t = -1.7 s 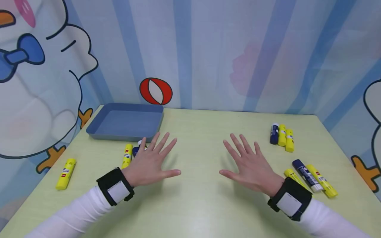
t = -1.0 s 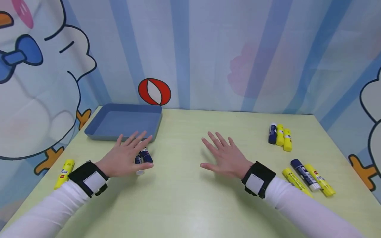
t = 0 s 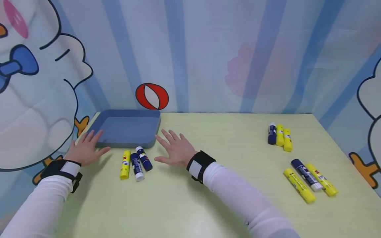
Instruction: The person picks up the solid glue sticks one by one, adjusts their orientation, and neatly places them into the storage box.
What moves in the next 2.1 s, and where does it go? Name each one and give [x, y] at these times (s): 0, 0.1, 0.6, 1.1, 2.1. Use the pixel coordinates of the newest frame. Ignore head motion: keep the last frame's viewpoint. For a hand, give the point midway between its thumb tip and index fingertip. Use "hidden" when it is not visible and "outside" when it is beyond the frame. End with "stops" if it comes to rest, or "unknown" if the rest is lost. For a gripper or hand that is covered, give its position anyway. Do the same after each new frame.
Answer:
blue plastic tray: [124, 129] [124, 129] [124, 129] [131, 127] [156, 128]
left hand: [113, 138] [111, 139] [99, 144] [104, 144] [130, 141]

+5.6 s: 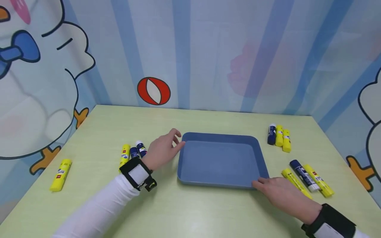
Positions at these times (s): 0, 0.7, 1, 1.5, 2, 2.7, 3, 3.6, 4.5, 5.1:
yellow glue stick: [297, 184] [297, 184] [297, 184] [297, 184] [297, 184] [297, 185] [296, 185] [294, 184] [260, 147] [238, 142]
left hand: [184, 140] [182, 150] [182, 151] [181, 151] [181, 152] [181, 152] [181, 152] [181, 152] [181, 149] [192, 125]
right hand: [252, 185] [252, 185] [253, 184] [252, 182] [280, 163] [281, 173] [280, 174] [277, 172] [255, 134] [239, 134]

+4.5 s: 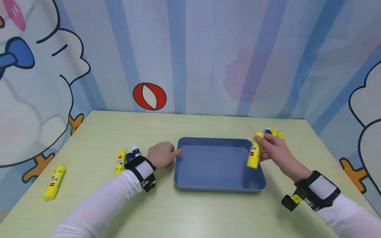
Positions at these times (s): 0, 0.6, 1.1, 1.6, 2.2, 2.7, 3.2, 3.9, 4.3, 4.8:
yellow glue stick: [255, 150] [233, 146] [224, 150] [222, 150] [217, 151] [216, 166] [212, 168] [220, 160] [221, 155] [201, 161]
left hand: [178, 153] [188, 129] [207, 142] [208, 147] [203, 147] [204, 153] [204, 151] [178, 146] [177, 155] [177, 156]
right hand: [250, 137] [234, 138] [227, 143] [226, 143] [221, 146] [212, 162] [209, 164] [215, 155] [216, 151] [199, 157]

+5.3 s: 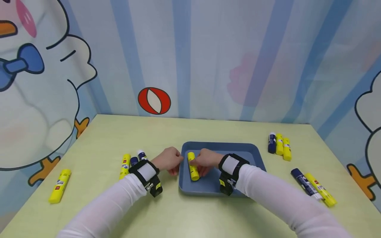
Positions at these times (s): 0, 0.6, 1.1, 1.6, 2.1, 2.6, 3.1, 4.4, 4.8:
navy glue stick with white end: [306, 184] [306, 184] [306, 184] [306, 184] [306, 184] [306, 184] [306, 184] [300, 171] [290, 156]
right hand: [192, 163] [189, 165] [189, 167] [198, 166] [241, 150] [277, 159] [291, 172] [287, 167] [278, 151]

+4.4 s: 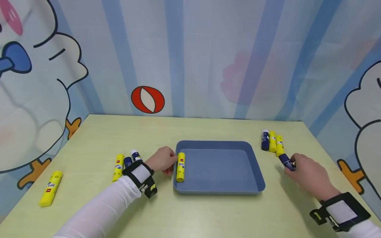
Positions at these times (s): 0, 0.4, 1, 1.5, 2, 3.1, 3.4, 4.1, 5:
navy glue stick with white end: [292, 168] [282, 153] [240, 145] [210, 159] [197, 165] [189, 168] stops
right hand: [280, 164] [271, 148] [232, 140] [205, 154] [194, 160] [188, 161] [188, 160] [202, 164] [270, 151]

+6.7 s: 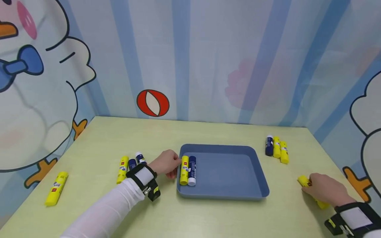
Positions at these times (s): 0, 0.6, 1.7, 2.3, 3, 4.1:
yellow glue stick: [313, 192] [287, 169] [226, 165] [210, 168] [207, 170] [200, 171]
right hand: [297, 184] [275, 164] [219, 159] [205, 161] [202, 163] [199, 161]

